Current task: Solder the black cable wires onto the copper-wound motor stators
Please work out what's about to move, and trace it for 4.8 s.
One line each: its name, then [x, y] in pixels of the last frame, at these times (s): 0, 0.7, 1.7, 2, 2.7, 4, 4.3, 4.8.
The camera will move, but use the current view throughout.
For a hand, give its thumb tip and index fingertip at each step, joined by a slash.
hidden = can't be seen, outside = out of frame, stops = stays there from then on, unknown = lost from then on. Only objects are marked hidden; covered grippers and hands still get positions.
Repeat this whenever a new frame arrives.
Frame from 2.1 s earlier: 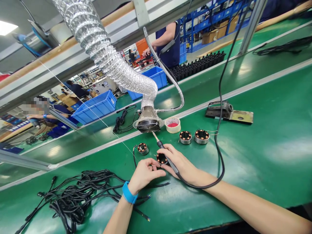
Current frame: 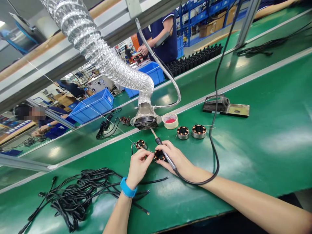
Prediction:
grey soldering iron: [167, 156] [167, 156] [167, 153] [169, 153] [164, 157] [164, 157] [163, 161] [167, 156]
left hand: [153, 153]/[154, 158] [154, 152]/[153, 158] [164, 176]/[166, 184] [166, 184]/[163, 183] [152, 162]/[148, 162] [151, 158]/[151, 164] [152, 156]/[152, 161] [146, 153]/[147, 156]
right hand: [160, 161]/[156, 150] [159, 160]/[156, 150] [160, 157]/[157, 146] [161, 157]/[157, 146] [154, 158]/[150, 149] [155, 156]/[151, 151] [156, 157]/[149, 155] [158, 151]/[153, 147]

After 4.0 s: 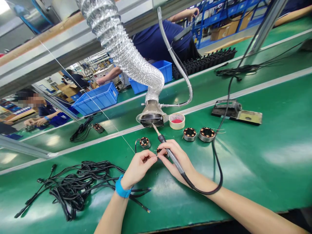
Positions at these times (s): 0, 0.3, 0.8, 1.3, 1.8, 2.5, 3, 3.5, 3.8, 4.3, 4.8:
grey soldering iron: [172, 157] [170, 160] [175, 156] [189, 157] [187, 157] [187, 157] [187, 162] [187, 162] [190, 161] [190, 161] [188, 161]
left hand: [158, 157]/[156, 162] [159, 155]/[158, 159] [152, 151]/[152, 154] stops
right hand: [162, 155]/[159, 149] [163, 156]/[157, 152] [166, 150]/[161, 146] [172, 151]/[168, 155] [171, 152]/[167, 155] [170, 152]/[167, 156] [170, 156]/[167, 160] [170, 155]/[166, 159] [173, 153]/[169, 157] [173, 154]/[169, 158] [170, 155]/[167, 159]

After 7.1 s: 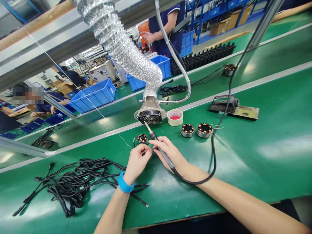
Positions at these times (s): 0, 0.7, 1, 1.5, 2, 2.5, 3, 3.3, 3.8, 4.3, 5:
grey soldering iron: [163, 154] [164, 155] [178, 155] [189, 160] [192, 156] [188, 157] [164, 154] [164, 156] [166, 159] [168, 156] [175, 154]
left hand: [152, 150]/[152, 153] [155, 148]/[151, 156] [154, 149]/[150, 156] [153, 148]/[149, 155] [153, 148]/[150, 155] [153, 148]/[151, 155] [154, 149]/[152, 155] [155, 152]/[154, 155] stops
right hand: [158, 150]/[149, 141] [158, 151]/[151, 146] [167, 148]/[162, 146] [174, 150]/[167, 159] [177, 146]/[169, 154] [173, 148]/[166, 152] [158, 151]/[151, 143] [158, 152]/[150, 147] [162, 156]/[152, 150] [163, 156]/[155, 148] [165, 148]/[162, 142]

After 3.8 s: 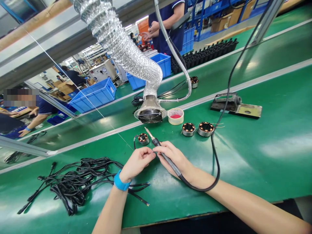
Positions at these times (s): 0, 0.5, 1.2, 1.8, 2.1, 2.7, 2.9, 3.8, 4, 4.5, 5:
grey soldering iron: [167, 158] [169, 155] [176, 153] [202, 163] [197, 163] [197, 160] [202, 159] [200, 160] [200, 160] [201, 161] [194, 163]
right hand: [162, 155]/[152, 150] [163, 155]/[156, 148] [165, 147]/[162, 141] [186, 151]/[178, 163] [182, 151]/[175, 163] [183, 148]/[175, 161] [186, 147]/[177, 159] [183, 148]/[176, 157] [183, 148]/[176, 157] [185, 148]/[177, 158] [178, 150]/[172, 156]

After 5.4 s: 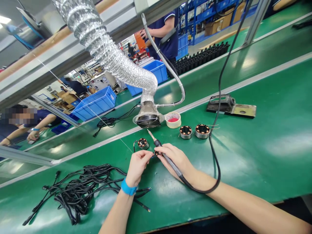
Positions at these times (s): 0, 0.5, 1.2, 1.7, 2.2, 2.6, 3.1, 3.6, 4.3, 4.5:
grey soldering iron: [168, 159] [165, 158] [165, 158] [164, 158] [165, 156] [170, 155] [173, 155] [173, 159] [173, 159] [170, 162]
copper-wound motor stator: [158, 153] [157, 153] [157, 155] [155, 156] [153, 150] [148, 150] [149, 149] [131, 130] [118, 125] [118, 125]
copper-wound motor stator: [143, 144] [143, 144] [143, 144] [143, 144] [143, 144] [143, 144] [141, 142] [132, 136] [113, 125] [113, 125]
black cable: [111, 181] [110, 182] [111, 183] [111, 184] [104, 187] [100, 182] [102, 181] [129, 152] [103, 168] [96, 171]
black cable: [135, 148] [135, 148] [135, 148] [135, 148] [135, 148] [135, 148] [135, 148] [135, 148] [135, 148] [110, 158]
left hand: [154, 152]/[154, 156] [154, 151]/[154, 158] [157, 155]/[156, 161] [157, 156]/[156, 162] [147, 146]/[150, 150] [137, 145]/[139, 150] [154, 153]/[150, 143] [133, 131]/[130, 129] [112, 134]/[111, 136] [99, 162]/[103, 157]
right hand: [161, 156]/[155, 150] [160, 155]/[152, 148] [162, 156]/[152, 149] [161, 155]/[152, 151] [156, 152]/[152, 143] [161, 150]/[157, 143] [165, 150]/[160, 144] [168, 154]/[160, 147] [163, 151]/[158, 145] [160, 155]/[155, 148]

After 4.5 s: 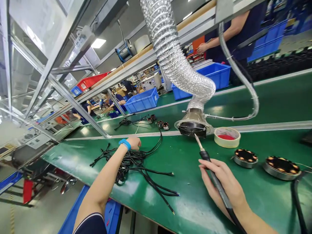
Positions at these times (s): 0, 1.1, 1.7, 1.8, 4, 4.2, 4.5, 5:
grey soldering iron: [217, 183] [221, 186] [221, 184] [220, 185] [243, 170] [243, 170] [246, 176] [259, 192]
copper-wound motor stator: [245, 158] [245, 158] [245, 158] [245, 158] [256, 162] [256, 161] [245, 167] [225, 177]
black cable: [134, 156] [138, 154] [137, 123] [138, 127] stops
black cable: [149, 151] [145, 152] [140, 125] stops
left hand: [137, 150]/[140, 147] [134, 156]/[136, 152] [136, 130]/[134, 128] [138, 148]/[138, 147] unknown
right hand: [204, 170]/[199, 160] [211, 173]/[203, 162] [206, 169]/[202, 158] [205, 169]/[201, 159] [240, 167]/[233, 160] [242, 168]/[235, 161] [248, 176]/[233, 161] [246, 190]/[235, 170]

